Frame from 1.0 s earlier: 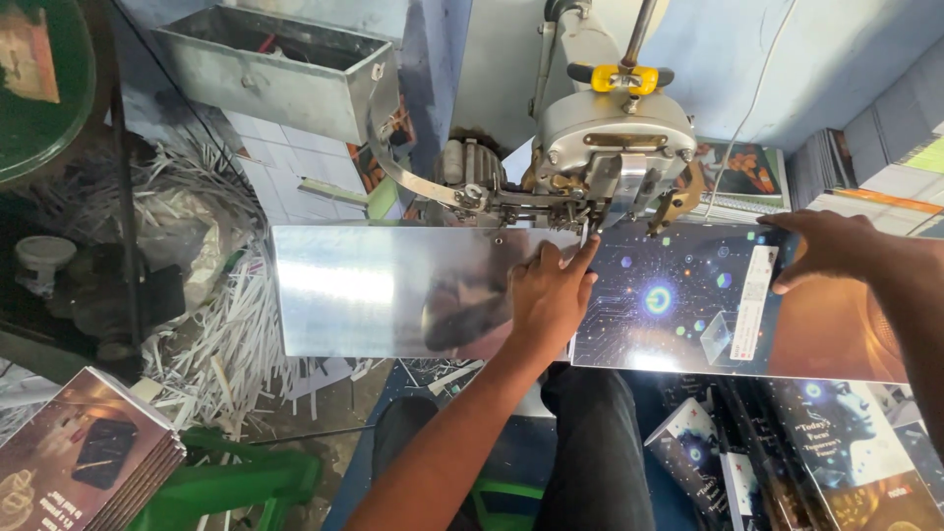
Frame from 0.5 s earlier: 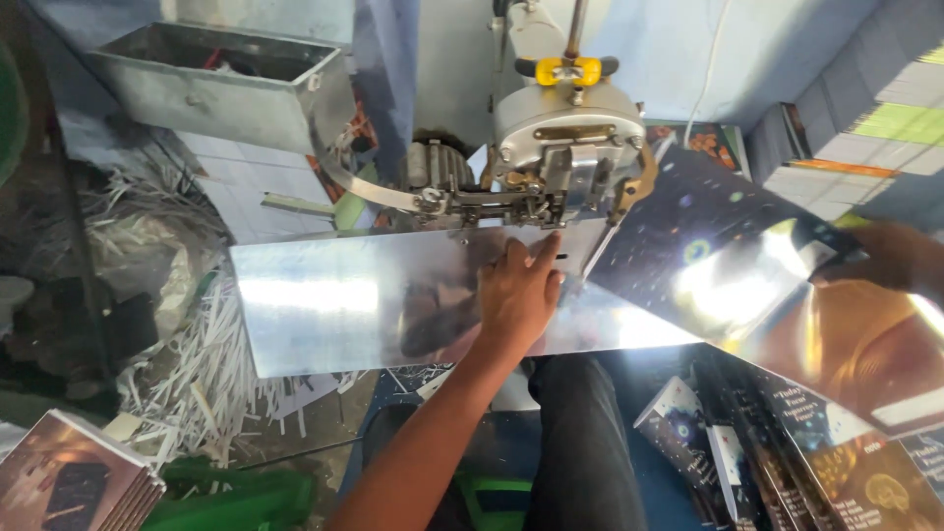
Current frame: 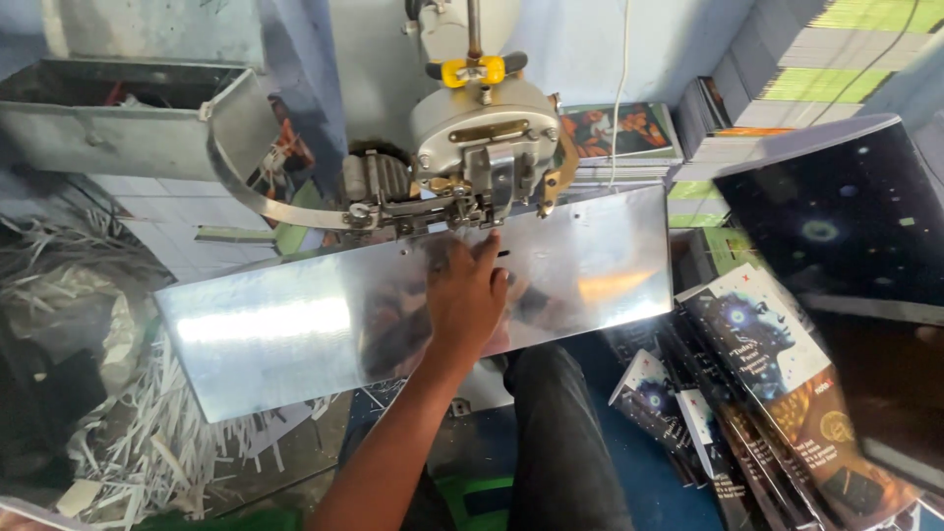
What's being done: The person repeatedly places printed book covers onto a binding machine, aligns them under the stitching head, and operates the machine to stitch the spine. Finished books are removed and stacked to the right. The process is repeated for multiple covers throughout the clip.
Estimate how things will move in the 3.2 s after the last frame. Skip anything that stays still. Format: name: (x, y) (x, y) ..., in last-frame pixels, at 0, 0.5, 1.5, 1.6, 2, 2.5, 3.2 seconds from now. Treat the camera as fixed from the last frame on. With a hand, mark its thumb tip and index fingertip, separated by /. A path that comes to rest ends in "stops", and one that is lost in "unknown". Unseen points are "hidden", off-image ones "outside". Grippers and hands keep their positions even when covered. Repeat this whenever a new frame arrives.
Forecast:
stitched book with dark blue and brown printed cover: (863, 295) (898, 295) (858, 417) (858, 417) (858, 417) (858, 417) hidden
left hand: (505, 273)/(496, 233) (500, 275)/(494, 233) (500, 280)/(494, 235) (493, 281)/(490, 241) (446, 284)/(431, 286) (342, 308)/(329, 310) (172, 403)/(156, 409)
right hand: (849, 329)/(859, 298) (837, 359)/(846, 325) (751, 264)/(768, 228) (720, 255)/(732, 223) (577, 274)/(568, 243) (419, 313)/(402, 285) (264, 358)/(243, 327)

